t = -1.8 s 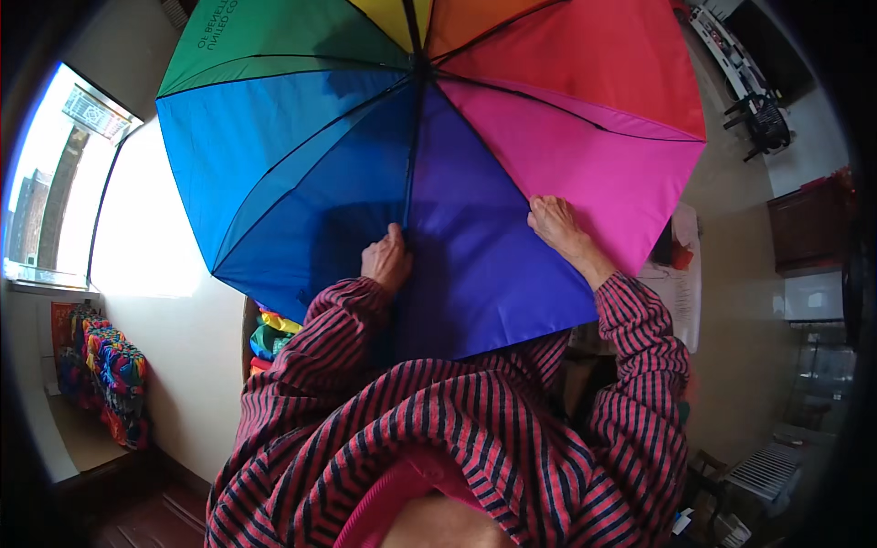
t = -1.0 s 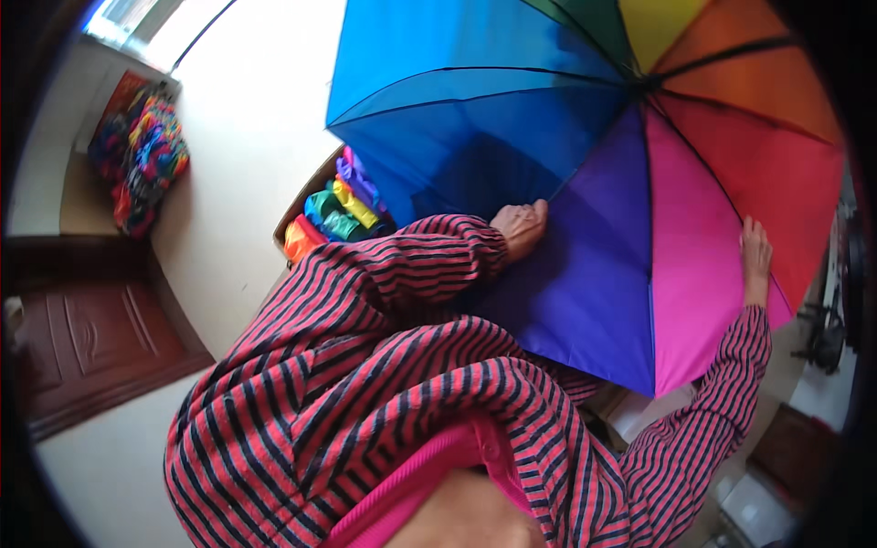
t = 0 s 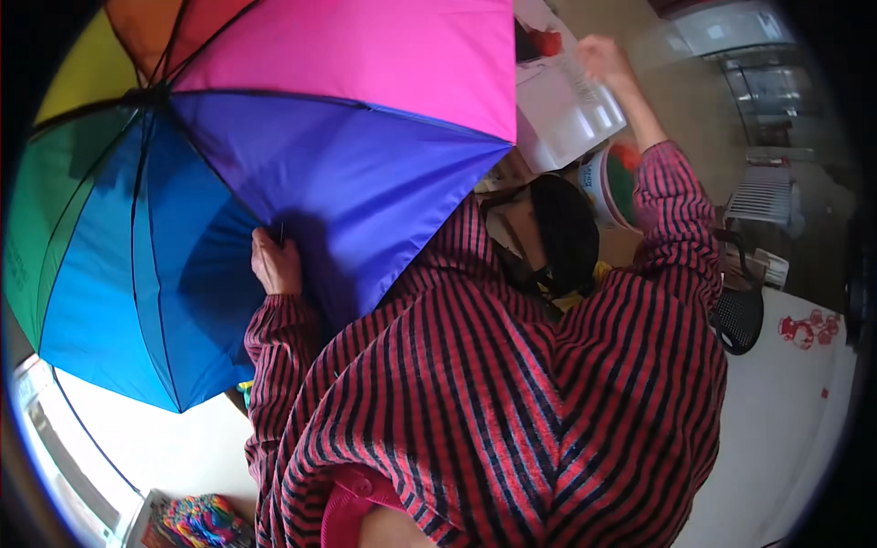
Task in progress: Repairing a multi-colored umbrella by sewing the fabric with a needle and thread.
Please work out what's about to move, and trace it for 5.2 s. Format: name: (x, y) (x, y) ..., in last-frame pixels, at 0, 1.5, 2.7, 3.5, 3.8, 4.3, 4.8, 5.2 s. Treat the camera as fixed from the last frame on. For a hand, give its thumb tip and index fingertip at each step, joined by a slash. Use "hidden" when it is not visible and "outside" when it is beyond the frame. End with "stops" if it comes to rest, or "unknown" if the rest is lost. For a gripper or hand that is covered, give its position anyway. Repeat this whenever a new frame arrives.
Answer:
multi-colored open umbrella: (226, 158) (253, 191) (263, 189) (256, 187) (264, 194) (262, 196) (257, 189) (255, 188)
sewing needle with purple thread: hidden hidden (392, 14) (319, 36) (261, 167) (277, 218) stops
small black thread snips: (279, 234) (265, 235) (265, 236) (264, 241) (266, 239) (262, 241) (257, 245) (250, 256)
left hand: (281, 239)/(268, 233) (283, 230)/(281, 227) (286, 230)/(284, 227) (284, 234)/(283, 231) (284, 231)/(283, 229) (283, 234)/(281, 232) (271, 232)/(275, 231) (260, 238)/(268, 238)
right hand: (582, 51)/(576, 50) (358, 89)/(360, 85) outside (322, 73)/(330, 72) (278, 185)/(280, 181) (292, 219)/(291, 214) (284, 221)/(287, 216) (285, 215)/(284, 211)

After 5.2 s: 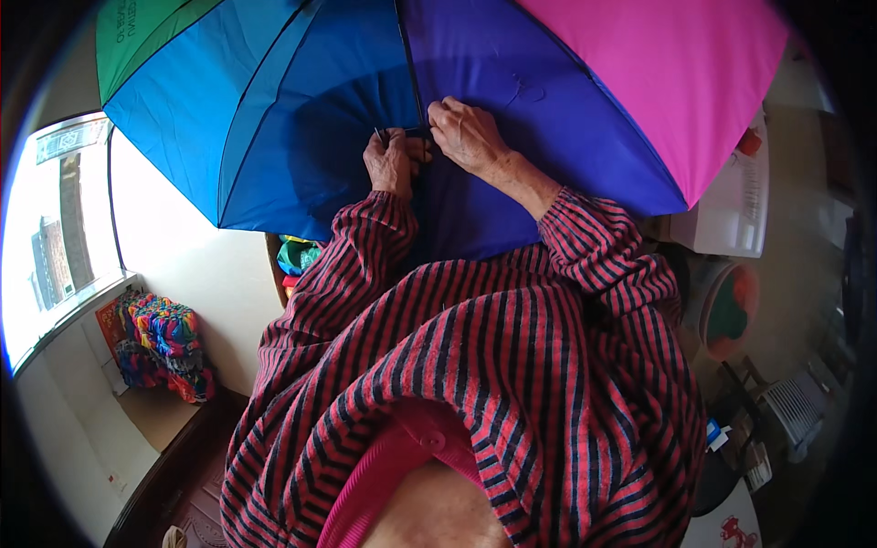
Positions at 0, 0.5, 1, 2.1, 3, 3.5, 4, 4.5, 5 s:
sewing needle with purple thread: (428, 116) (429, 119) (429, 118) (492, 64) (517, 70) (445, 109) (516, 86) (544, 59) (593, 45)
small black thread snips: (381, 137) (385, 136) (382, 138) (409, 131) (398, 134) stops
left hand: (401, 127)/(408, 132) (406, 129)/(412, 134) (403, 130)/(410, 133) (432, 136)/(426, 127) stops
right hand: (440, 123)/(442, 119) (440, 126)/(441, 119) (439, 127)/(440, 120) (515, 36)/(511, 38) (525, 76)/(532, 75) (464, 102)/(467, 97) (526, 90)/(525, 83) (559, 48)/(550, 44) outside

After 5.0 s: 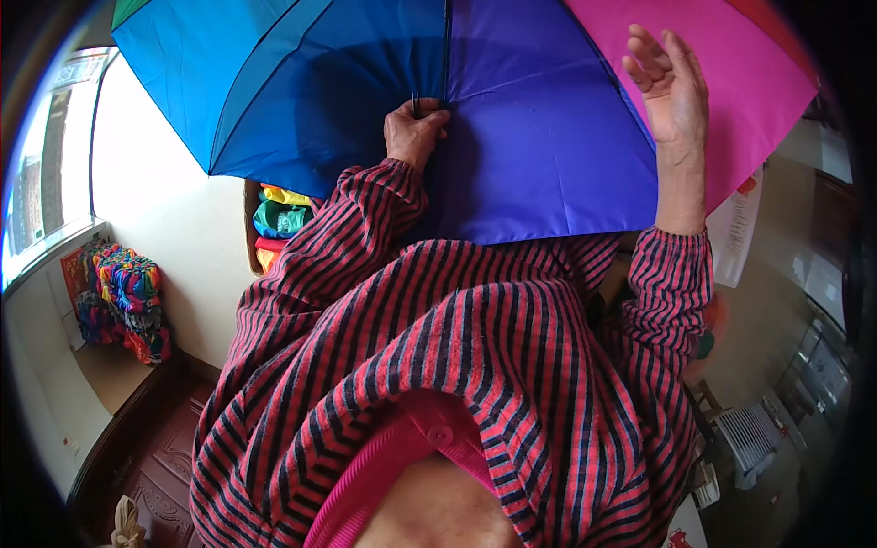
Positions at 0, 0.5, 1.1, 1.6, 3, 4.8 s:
sewing needle with purple thread: (637, 66) (663, 63) (453, 101) (448, 95) (731, 95) hidden
right hand: (670, 34)/(661, 26) (680, 48)/(684, 37) (467, 108)/(471, 108) (458, 100)/(465, 100) (751, 95)/(747, 90) unknown

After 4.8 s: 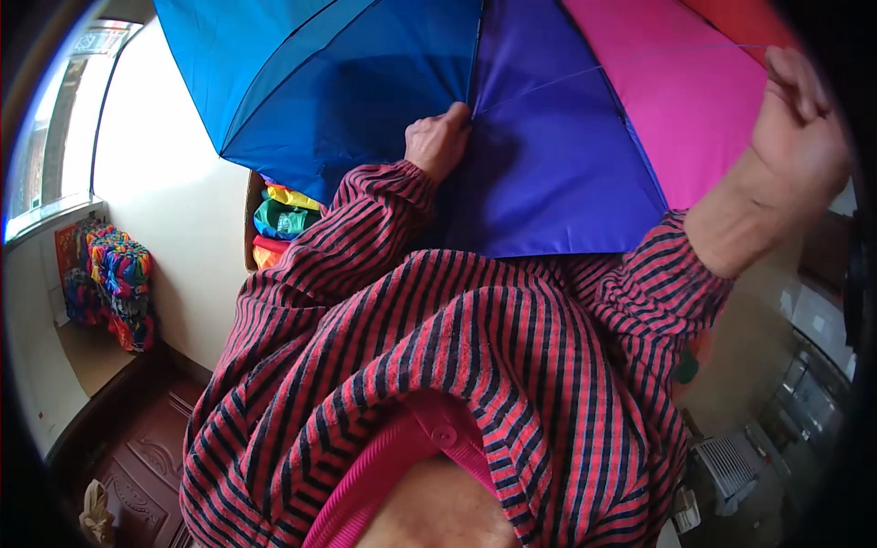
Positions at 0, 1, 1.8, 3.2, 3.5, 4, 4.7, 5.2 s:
multi-colored open umbrella: (480, 79) (503, 86) (504, 78) (504, 75) (493, 75) (485, 90) (499, 94) (492, 36)
sewing needle with purple thread: (765, 49) (471, 108) outside hidden hidden hidden hidden (636, 27)
small black thread snips: hidden (422, 110) hidden (459, 115) (459, 113) hidden hidden hidden
left hand: (461, 125)/(458, 110) (453, 107)/(459, 110) (450, 142)/(471, 122) (463, 121)/(461, 124) (464, 115)/(460, 115) (466, 129)/(449, 125) (467, 122)/(463, 125) (438, 31)/(437, 23)

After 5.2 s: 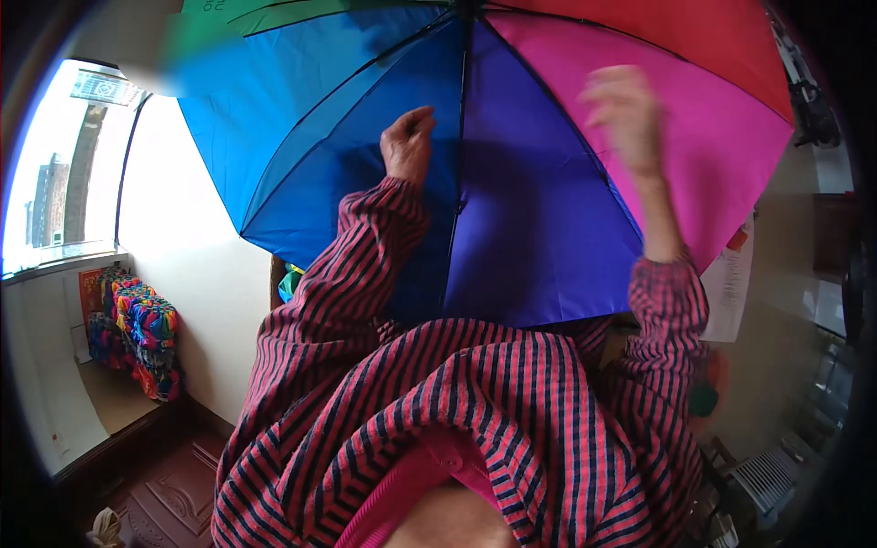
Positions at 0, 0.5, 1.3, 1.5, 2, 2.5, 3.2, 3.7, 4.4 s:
sewing needle with purple thread: (586, 85) (471, 86) (463, 90) (452, 91) (469, 88) (468, 90) (462, 93) (652, 69) (472, 93)
small black thread snips: hidden (417, 95) (411, 97) (411, 99) (403, 106) (405, 105) (410, 100) (427, 99) (426, 98)
left hand: (426, 119)/(424, 111) (438, 94)/(442, 91) (438, 92)/(441, 95) (440, 96)/(439, 101) (431, 99)/(434, 104) (426, 99)/(428, 104) (437, 95)/(437, 100) (447, 101)/(442, 98) (443, 100)/(447, 97)
right hand: (602, 101)/(597, 98) (480, 88)/(483, 89) (472, 96)/(474, 99) (467, 93)/(468, 95) (476, 93)/(477, 94) (477, 95)/(478, 95) (474, 94)/(473, 95) (671, 76)/(670, 76) (485, 103)/(484, 103)

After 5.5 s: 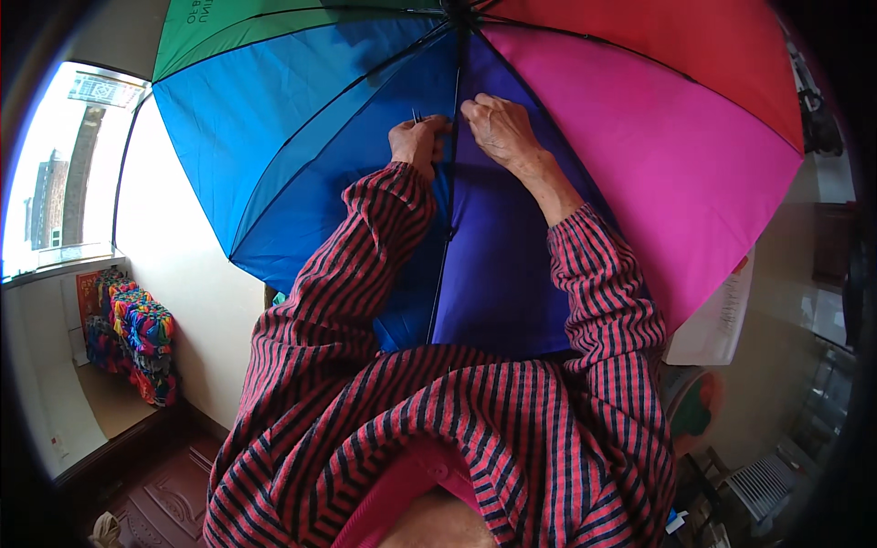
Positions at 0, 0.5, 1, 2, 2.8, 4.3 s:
sewing needle with purple thread: (460, 112) (467, 115) (458, 113) (505, 92) (472, 115) outside
small black thread snips: (417, 118) (417, 115) (425, 110) (412, 124) (442, 124) hidden
left hand: (444, 117)/(446, 123) (444, 114)/(445, 121) (448, 114)/(449, 120) (444, 118)/(436, 117) (463, 127)/(457, 119) (460, 124)/(456, 107)
right hand: (480, 116)/(478, 116) (479, 118)/(478, 118) (468, 114)/(471, 114) (534, 88)/(531, 93) (483, 119)/(486, 120) outside

